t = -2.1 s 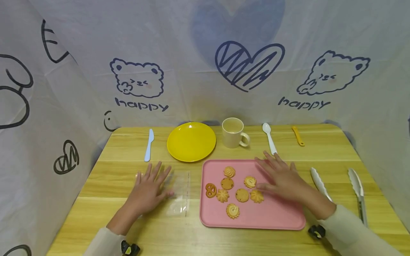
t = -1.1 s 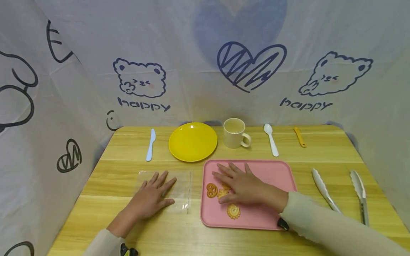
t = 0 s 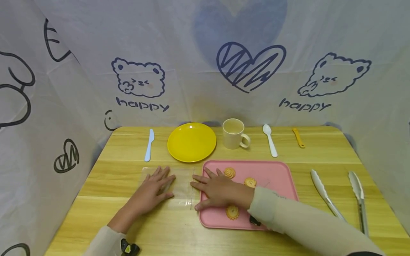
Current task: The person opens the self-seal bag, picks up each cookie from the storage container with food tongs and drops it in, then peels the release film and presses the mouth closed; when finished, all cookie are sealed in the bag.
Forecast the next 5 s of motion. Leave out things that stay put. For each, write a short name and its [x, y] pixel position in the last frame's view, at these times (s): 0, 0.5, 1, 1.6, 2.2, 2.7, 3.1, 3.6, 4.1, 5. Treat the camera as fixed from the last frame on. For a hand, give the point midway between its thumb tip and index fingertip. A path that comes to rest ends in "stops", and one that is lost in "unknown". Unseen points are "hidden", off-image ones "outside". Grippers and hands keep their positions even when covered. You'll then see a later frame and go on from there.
left hand: [176, 181] [168, 182] [167, 181] [167, 180] [166, 177] [161, 172] stops

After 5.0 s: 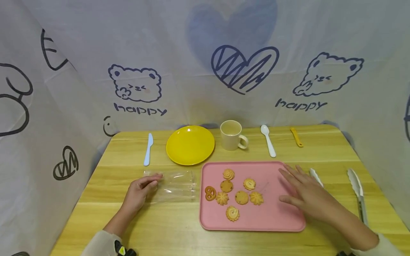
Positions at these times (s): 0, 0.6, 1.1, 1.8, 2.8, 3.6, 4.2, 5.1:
white-tipped metal food tongs: [347, 206] [347, 206] [346, 204] [346, 204] [340, 195] [304, 189] [275, 180] [256, 175]
right hand: [273, 180] [323, 183] [339, 190] [338, 191] [330, 183] [291, 180] [262, 172] [246, 170]

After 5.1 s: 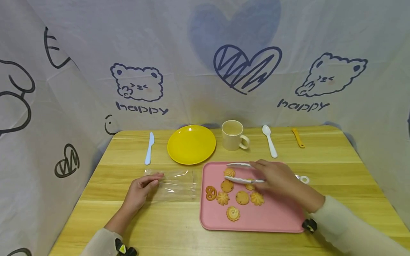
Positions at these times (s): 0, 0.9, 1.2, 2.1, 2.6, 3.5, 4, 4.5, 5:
white-tipped metal food tongs: [258, 175] [256, 173] [248, 174] [216, 180] [208, 179] [202, 180] [204, 180] [193, 182] [195, 182]
round swirl cookie: [229, 174] [229, 172] [221, 173] [189, 183] [182, 183] [177, 183] [179, 183] [169, 186] [169, 187]
right hand: [247, 170] [245, 171] [238, 172] [206, 178] [200, 177] [194, 177] [195, 178] [186, 180] [190, 179]

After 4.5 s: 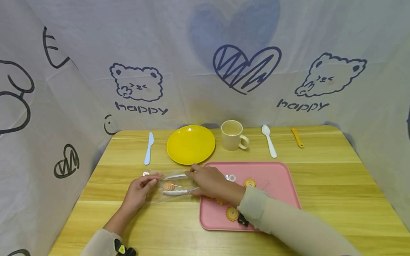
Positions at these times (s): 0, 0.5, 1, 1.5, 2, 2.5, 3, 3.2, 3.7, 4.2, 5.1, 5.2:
white-tipped metal food tongs: [192, 182] [195, 182] [206, 181] [220, 184] [232, 188] [236, 190] [237, 190] [237, 190] [237, 189] [232, 184] [216, 182] [214, 182]
brown pretzel-shaped cookie: [210, 194] [210, 194] [210, 194] [210, 194] [210, 194] [210, 194] [211, 193] [211, 193] [210, 191] [206, 186] [190, 185] [188, 184]
right hand: [186, 180] [189, 179] [199, 180] [211, 182] [222, 185] [227, 187] [227, 188] [227, 189] [227, 187] [224, 182] [209, 180] [207, 180]

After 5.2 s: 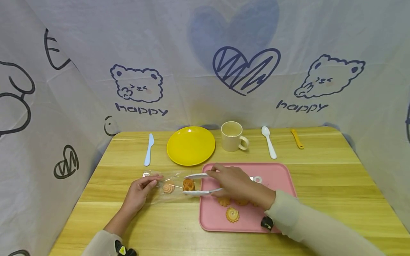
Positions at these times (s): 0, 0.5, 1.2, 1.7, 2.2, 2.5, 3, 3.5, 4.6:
white-tipped metal food tongs: [214, 183] [204, 183] [201, 184] [202, 184] [204, 183] [208, 183] [217, 185] [230, 186] [269, 198]
brown pretzel-shaped cookie: [188, 185] [180, 185] [177, 186] stops
right hand: [206, 181] [198, 181] [195, 182] [195, 182] [198, 181] [202, 181] [210, 182] [223, 184] [257, 193]

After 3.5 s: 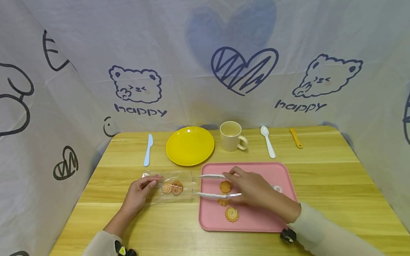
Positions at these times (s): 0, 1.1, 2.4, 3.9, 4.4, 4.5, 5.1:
white-tipped metal food tongs: [229, 186] [268, 198] [291, 213] [290, 211] [290, 211] [290, 211] [288, 205]
right hand: [222, 184] [256, 192] [276, 208] [275, 205] [274, 204] [275, 205] [274, 199]

